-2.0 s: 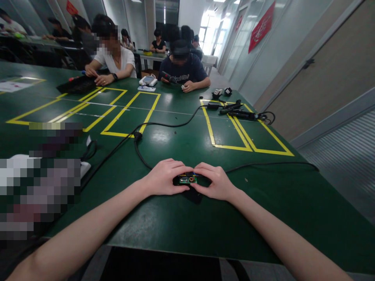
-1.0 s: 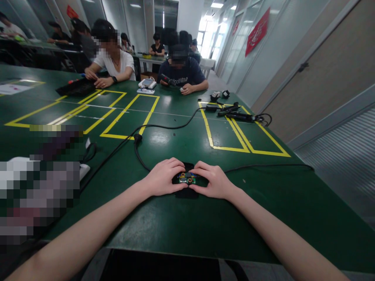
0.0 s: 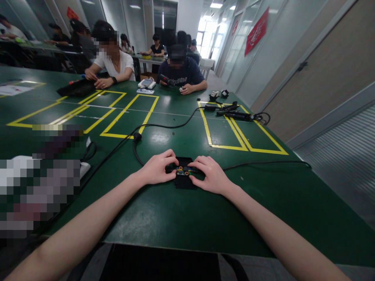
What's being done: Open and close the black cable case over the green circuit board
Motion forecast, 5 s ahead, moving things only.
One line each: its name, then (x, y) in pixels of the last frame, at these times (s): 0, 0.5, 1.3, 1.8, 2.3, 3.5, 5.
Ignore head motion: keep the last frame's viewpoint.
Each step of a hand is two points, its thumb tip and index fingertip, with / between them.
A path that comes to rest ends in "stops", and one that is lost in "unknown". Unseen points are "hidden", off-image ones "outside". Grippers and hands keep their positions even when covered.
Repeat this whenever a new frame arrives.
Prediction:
left hand: (175, 171)/(177, 168) (174, 177)/(172, 161) (176, 179)/(174, 163) (175, 177)/(174, 164) (170, 173)/(171, 163) (168, 174)/(165, 176) (171, 174)/(166, 175)
right hand: (191, 175)/(187, 169) (194, 176)/(191, 164) (192, 178)/(192, 166) (192, 178)/(192, 166) (198, 174)/(197, 167) (198, 171)/(208, 180) (196, 170)/(203, 177)

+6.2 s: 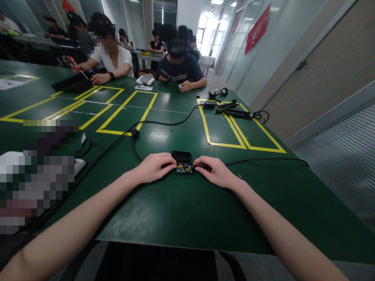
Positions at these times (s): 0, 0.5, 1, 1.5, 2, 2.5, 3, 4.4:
black cable case lid: (182, 156) (182, 156) (182, 156) (182, 156) (182, 156) (184, 158) (187, 159) (186, 167)
left hand: (175, 166)/(175, 169) (175, 170)/(175, 170) (176, 168)/(171, 171) (170, 169)/(173, 171) (176, 172)/(180, 162) (178, 177)/(183, 154) (177, 177)/(186, 152) (179, 175)/(183, 169)
right hand: (196, 168)/(194, 169) (195, 171)/(196, 171) (192, 178)/(198, 173) (192, 176)/(198, 173) (196, 166)/(194, 165) (194, 165)/(189, 163) (194, 164)/(192, 156) (190, 177)/(193, 169)

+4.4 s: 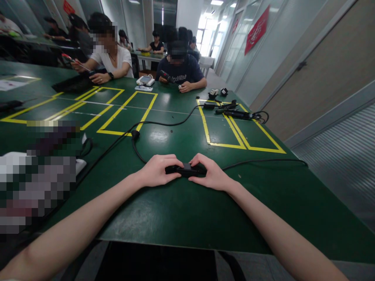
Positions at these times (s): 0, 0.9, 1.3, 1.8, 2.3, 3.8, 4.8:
left hand: (179, 175)/(183, 169) (181, 172)/(186, 167) (178, 173)/(182, 170) (178, 173)/(182, 171) (179, 173)/(181, 171) (171, 170)/(175, 165) (181, 169)/(181, 164)
right hand: (190, 178)/(193, 169) (189, 172)/(188, 168) (190, 173)/(191, 171) (189, 174)/(191, 173) (188, 174)/(189, 174) (196, 172)/(194, 166) (189, 169)/(189, 166)

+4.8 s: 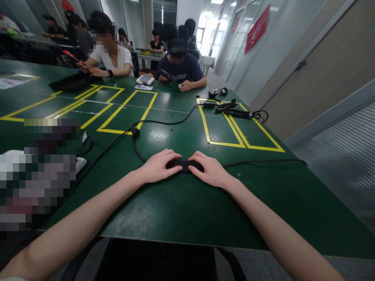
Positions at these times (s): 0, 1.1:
left hand: (181, 168)/(181, 162) (186, 176)/(178, 171)
right hand: (189, 167)/(189, 165) (186, 176)/(191, 172)

